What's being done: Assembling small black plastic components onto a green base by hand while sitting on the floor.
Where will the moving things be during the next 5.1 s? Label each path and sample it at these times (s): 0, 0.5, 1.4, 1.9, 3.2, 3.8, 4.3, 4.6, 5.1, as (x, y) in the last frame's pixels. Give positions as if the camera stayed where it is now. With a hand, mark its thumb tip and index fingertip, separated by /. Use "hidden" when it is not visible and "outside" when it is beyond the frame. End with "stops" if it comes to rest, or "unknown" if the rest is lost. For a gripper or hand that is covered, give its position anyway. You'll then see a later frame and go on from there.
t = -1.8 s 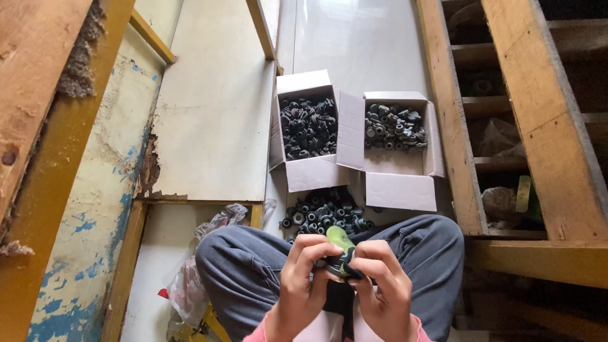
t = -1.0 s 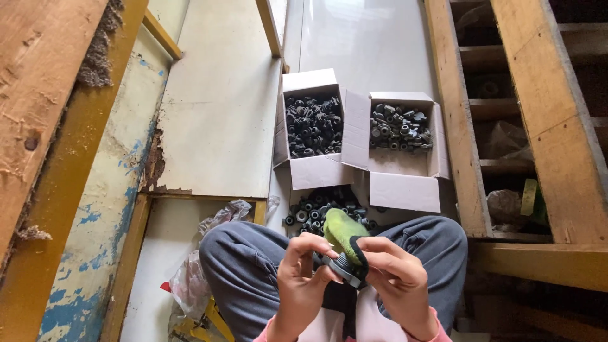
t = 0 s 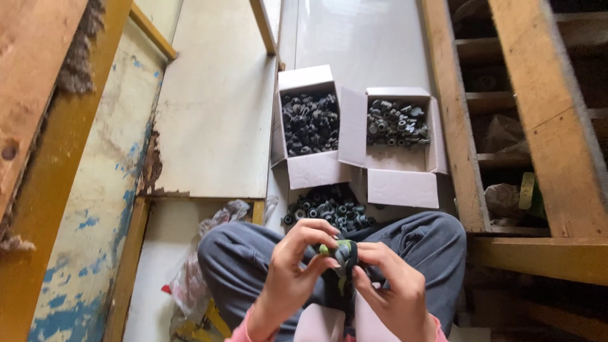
green and black cloth: (342, 255) (345, 242) (346, 234) (352, 246) (349, 239) (346, 238) (335, 245) (339, 245) (353, 233)
left hand: (336, 255)/(333, 246) (348, 261)/(340, 240) (337, 260)/(335, 241) (334, 256)/(332, 231) (349, 267)/(341, 240) (340, 264)/(333, 248) (345, 261)/(328, 225) (327, 236)/(326, 226) (345, 261)/(344, 230)
right hand: (354, 267)/(354, 260) (358, 260)/(358, 260) (349, 263)/(352, 254) (364, 250)/(360, 245) (365, 246)/(363, 237) (353, 263)/(349, 246) (357, 261)/(340, 242) (366, 252)/(360, 242) (361, 255)/(359, 255)

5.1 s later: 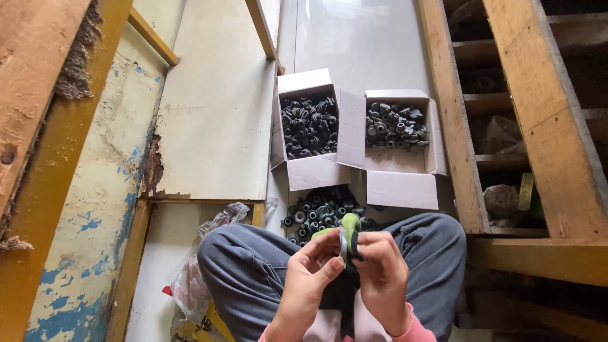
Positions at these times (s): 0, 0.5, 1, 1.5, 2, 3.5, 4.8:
green and black cloth: (350, 234) (336, 232) (352, 231) (341, 232) (336, 234) (340, 232) (341, 242)
dark gray plastic threaded fitting: (343, 245) (340, 252) (351, 254) (337, 249) (346, 247) (344, 248) (351, 262)
left hand: (342, 262)/(341, 231) (334, 258)/(331, 242) (355, 265)/(339, 236) (337, 254)/(325, 239) (340, 259)/(341, 239) (325, 263)/(344, 229) (342, 254)/(341, 256)
right hand: (357, 256)/(355, 256) (355, 250)/(352, 235) (378, 250)/(375, 240) (356, 246)/(355, 235) (337, 257)/(345, 244) (357, 246)/(354, 243) (366, 248)/(360, 246)

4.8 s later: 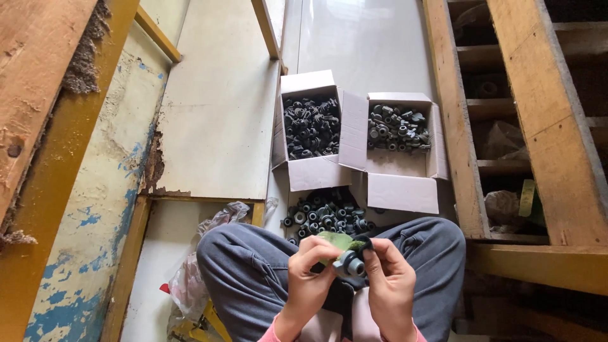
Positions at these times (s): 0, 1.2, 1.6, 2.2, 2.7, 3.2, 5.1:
green and black cloth: (342, 244) (347, 257) (346, 257) (344, 249) (349, 268) (334, 258) hidden
dark gray plastic threaded fitting: (351, 264) (333, 256) (336, 257) (337, 250) (338, 255) (322, 227) hidden
left hand: (344, 256)/(342, 259) (320, 255)/(327, 264) (325, 253)/(320, 242) (331, 257)/(331, 243) (327, 252)/(338, 250) (319, 227)/(318, 221) (384, 133)/(380, 119)
right hand: (367, 251)/(361, 249) (359, 254)/(353, 249) (353, 257)/(348, 250) (356, 258)/(351, 251) (352, 245)/(350, 255) (335, 248)/(330, 229) (357, 242)/(352, 248)

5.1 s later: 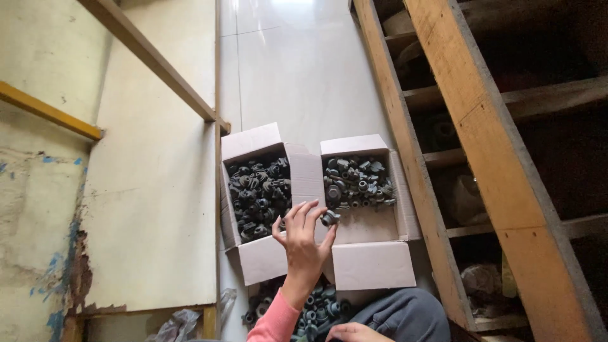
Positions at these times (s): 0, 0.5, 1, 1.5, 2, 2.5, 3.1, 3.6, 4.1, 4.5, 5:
dark gray plastic threaded fitting: (330, 219) outside outside outside outside outside outside outside outside outside outside
left hand: (334, 225)/(326, 211) outside outside outside outside outside outside outside outside outside outside
right hand: (332, 332)/(327, 340) (351, 332)/(335, 324) outside outside outside outside outside outside outside outside outside

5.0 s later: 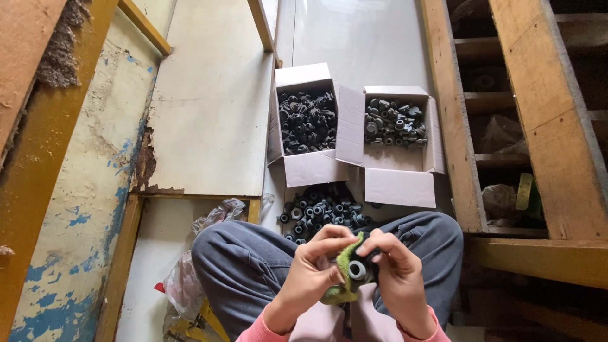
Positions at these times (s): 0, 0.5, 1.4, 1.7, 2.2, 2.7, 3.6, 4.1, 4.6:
green and black cloth: (346, 270) (356, 264) (349, 256) (333, 260) (340, 271) (340, 279) (347, 268) (342, 270) (341, 265)
dark gray plastic threaded fitting: (357, 270) (364, 273) (353, 264) (342, 260) (350, 279) (354, 296) (354, 283) (349, 276) (347, 267)
left hand: (342, 270)/(356, 241) (362, 278)/(360, 264) (341, 260)/(349, 242) (331, 257)/(337, 248) (339, 281)/(345, 255) (346, 276)/(349, 259) (349, 288)/(349, 252) (333, 270)/(333, 252) (332, 267)/(332, 249)
right hand: (374, 250)/(363, 256) (371, 241)/(363, 233) (358, 247)/(366, 260) (355, 259)/(346, 252) (361, 268)/(355, 263) (357, 275)/(356, 280) (364, 269)/(361, 252) (362, 278)/(357, 249) (360, 260)/(357, 245)

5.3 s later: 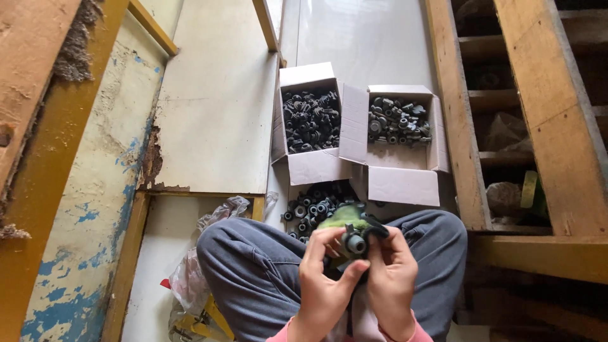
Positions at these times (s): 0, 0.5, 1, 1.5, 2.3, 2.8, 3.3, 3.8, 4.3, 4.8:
green and black cloth: (350, 226) (346, 230) (343, 239) (356, 247) (360, 251) (352, 262) (357, 262) (353, 265) (357, 265) (355, 275)
dark gray plastic threaded fitting: (355, 243) (344, 251) (340, 248) (332, 243) (340, 248) (337, 250) (340, 258) (337, 261) (339, 263) (339, 269)
left hand: (364, 261)/(346, 233) (350, 259)/(342, 239) (342, 259)/(341, 237) (335, 253)/(331, 229) (346, 269)/(333, 233) (342, 268)/(329, 241) (350, 279)/(331, 247) (342, 282)/(328, 247) (341, 286)/(336, 250) (340, 291)/(336, 251)
right hand: (372, 238)/(369, 238) (361, 247)/(359, 234) (359, 255)/(359, 255) (373, 253)/(386, 239) (373, 249)/(368, 244) (354, 258)/(350, 247) (356, 258)/(360, 240) (358, 265)/(349, 251) (361, 265)/(358, 260) (361, 276)/(361, 274)

